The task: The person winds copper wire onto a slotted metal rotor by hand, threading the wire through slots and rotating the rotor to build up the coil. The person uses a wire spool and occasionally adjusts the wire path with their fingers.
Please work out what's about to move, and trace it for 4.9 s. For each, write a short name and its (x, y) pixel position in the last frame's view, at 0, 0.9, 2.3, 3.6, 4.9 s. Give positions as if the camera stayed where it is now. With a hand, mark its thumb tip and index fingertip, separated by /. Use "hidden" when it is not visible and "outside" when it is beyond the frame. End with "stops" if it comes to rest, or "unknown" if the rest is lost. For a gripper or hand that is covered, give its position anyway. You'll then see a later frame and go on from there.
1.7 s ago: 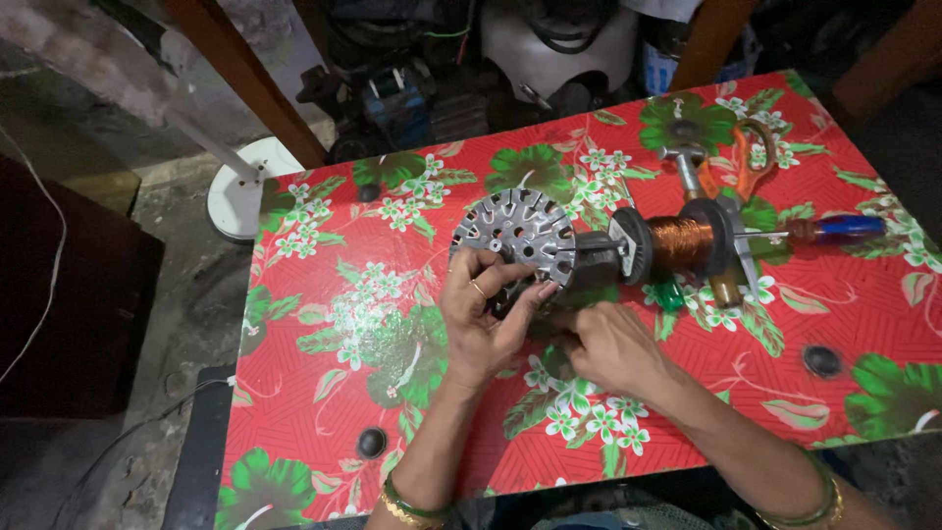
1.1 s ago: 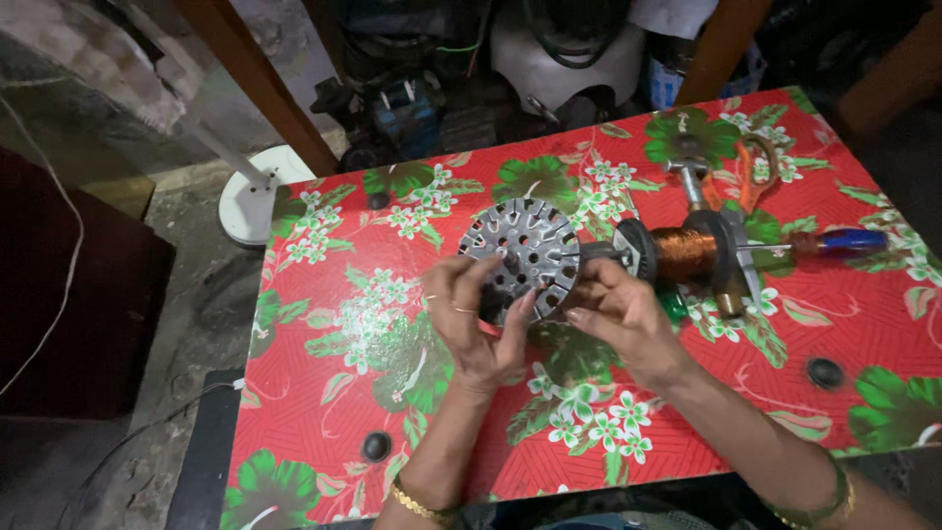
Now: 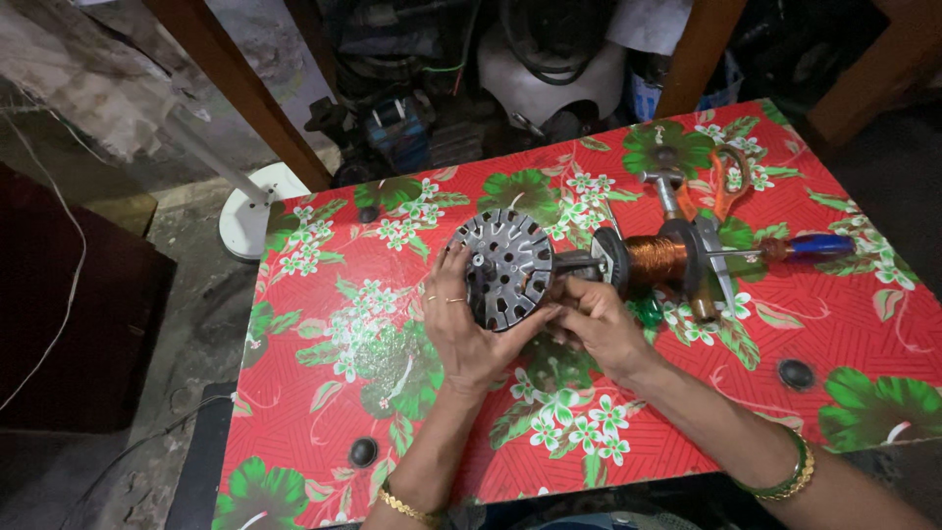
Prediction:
left hand: (554, 310)/(465, 247) (563, 316)/(475, 251) (557, 302)/(479, 248) (560, 303)/(533, 267) (558, 308)/(537, 264)
right hand: (549, 306)/(545, 314) (566, 329)/(559, 306) (572, 295)/(571, 284) (537, 253)/(543, 236) (573, 271)/(573, 261)

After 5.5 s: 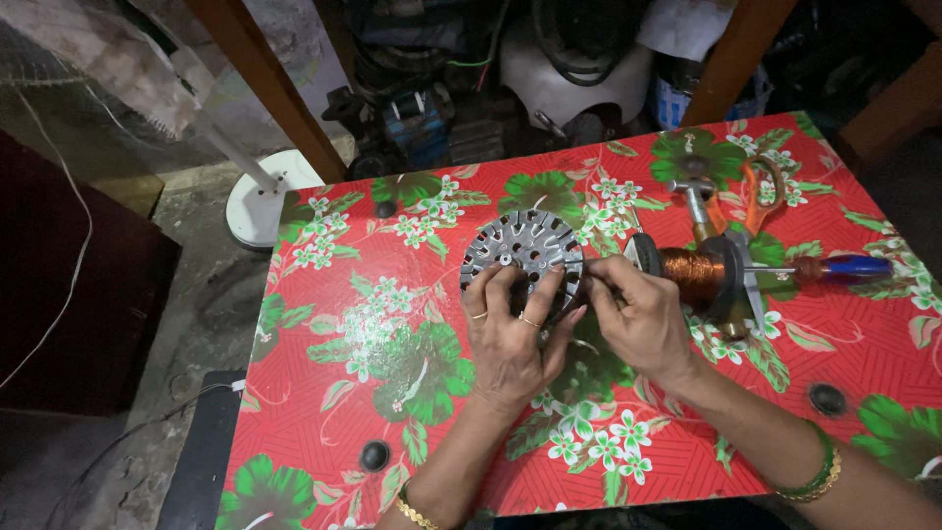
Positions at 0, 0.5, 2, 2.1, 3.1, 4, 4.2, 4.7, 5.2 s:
right hand: (589, 281)/(590, 271) (592, 287)/(593, 275) (598, 315)/(590, 299) (596, 316)/(592, 300) (623, 311)/(591, 298) (578, 278)/(578, 266) (564, 257)/(573, 246) (596, 239)/(592, 232) (605, 264)/(609, 252)

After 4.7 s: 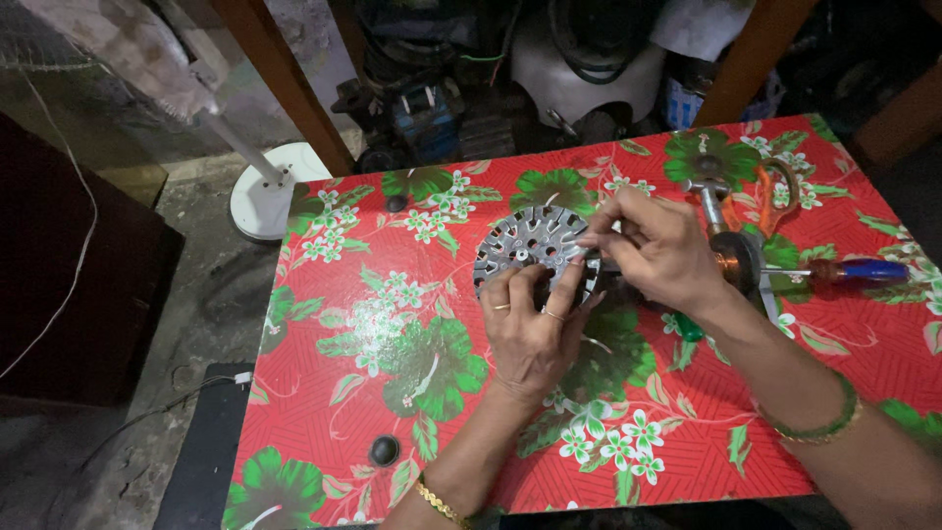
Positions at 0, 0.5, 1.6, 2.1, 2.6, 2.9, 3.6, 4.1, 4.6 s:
left hand: (593, 297)/(579, 258) (594, 298)/(580, 259) (575, 300)/(553, 254) (579, 323)/(562, 262) (592, 306)/(561, 266) (598, 304)/(560, 264) (603, 303)/(578, 266) (591, 305)/(573, 259) (578, 324)/(559, 251)
right hand: (606, 238)/(602, 231) (615, 263)/(619, 251) (607, 310)/(612, 302) (607, 337)/(599, 317) (602, 312)/(601, 297) (579, 283)/(584, 269) (588, 247)/(601, 238) (627, 278)/(633, 283) (598, 331)/(595, 319)

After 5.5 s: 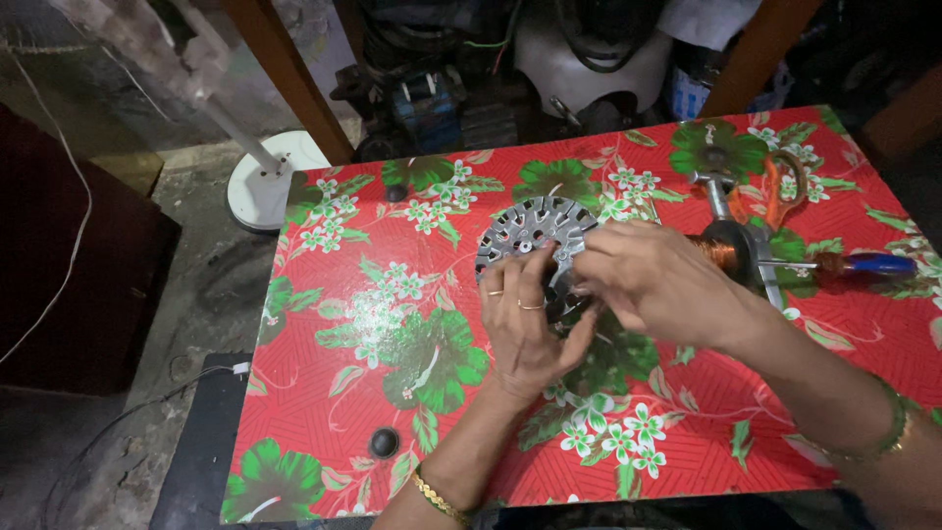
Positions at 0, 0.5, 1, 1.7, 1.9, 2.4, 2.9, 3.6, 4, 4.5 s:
left hand: (594, 303)/(547, 243) (606, 305)/(573, 259) (574, 278)/(569, 246) (576, 315)/(563, 256) (567, 324)/(554, 249) (570, 302)/(562, 254) (576, 308)/(562, 276) (580, 319)/(559, 274) (594, 325)/(575, 274) (586, 309)/(560, 258)
right hand: (596, 295)/(590, 275) (574, 247)/(585, 230) (604, 259)/(607, 249) (586, 313)/(589, 297) (587, 329)/(589, 313) (602, 314)/(605, 298) (582, 289)/(588, 276) (566, 263)/(570, 247) (581, 274)/(588, 259) (610, 264)/(617, 259)

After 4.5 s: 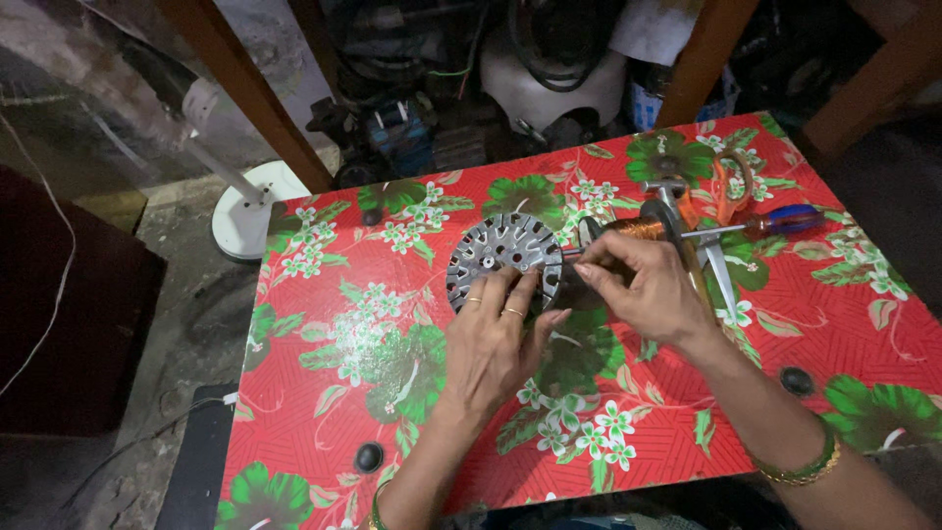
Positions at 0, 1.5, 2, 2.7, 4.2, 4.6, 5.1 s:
copper wire spool on a blue-handled screwdriver: (636, 237) (636, 237) (636, 237) (636, 237) (654, 247) (656, 213) (615, 235)
left hand: (561, 316)/(532, 269) (512, 326)/(487, 207) (522, 358)/(460, 248) (541, 339)/(484, 274) (561, 351)/(568, 334) stops
right hand: (582, 271)/(589, 266) (576, 315)/(569, 302) (574, 331)/(566, 318) (578, 307)/(586, 309) (706, 269)/(689, 247) (692, 251)/(680, 234) (674, 253)/(669, 243)

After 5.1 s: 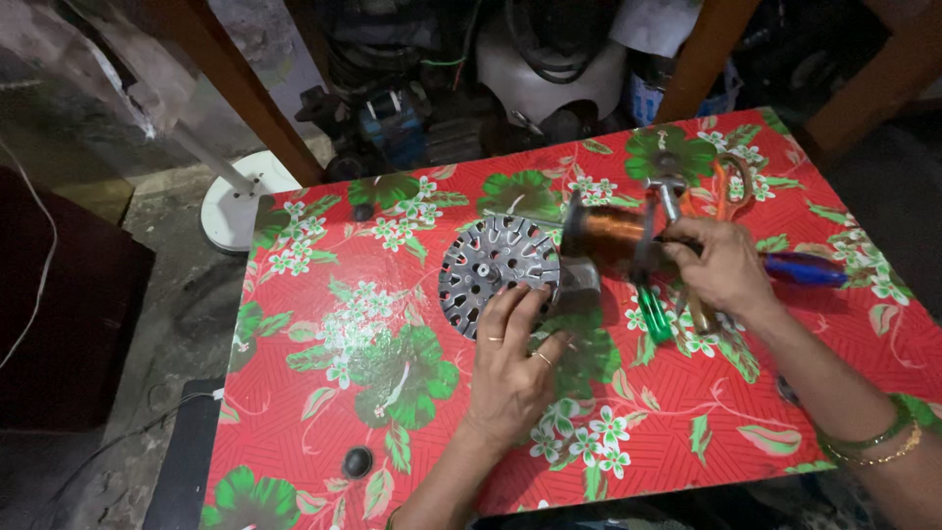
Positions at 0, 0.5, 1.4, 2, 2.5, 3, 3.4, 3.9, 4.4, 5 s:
copper wire spool on a blue-handled screwdriver: (612, 233) (657, 242) (653, 281) (652, 281) (652, 268) (669, 290) (669, 290) (669, 290) (669, 290) (686, 302)
left hand: (558, 351)/(563, 332) (552, 355)/(559, 332) (552, 350)/(558, 326) (550, 347)/(557, 326) (554, 343)/(557, 324) (559, 353)/(564, 335) (547, 366)/(561, 341) (551, 351)/(552, 341) stops
right hand: (671, 251)/(666, 240) (715, 259)/(706, 248) (689, 277)/(672, 259) (676, 277)/(677, 256) (676, 261)/(688, 249) (621, 366)/(609, 320) (604, 371)/(595, 352) (601, 368)/(601, 338) (723, 285)/(723, 237) (748, 294)/(742, 277)

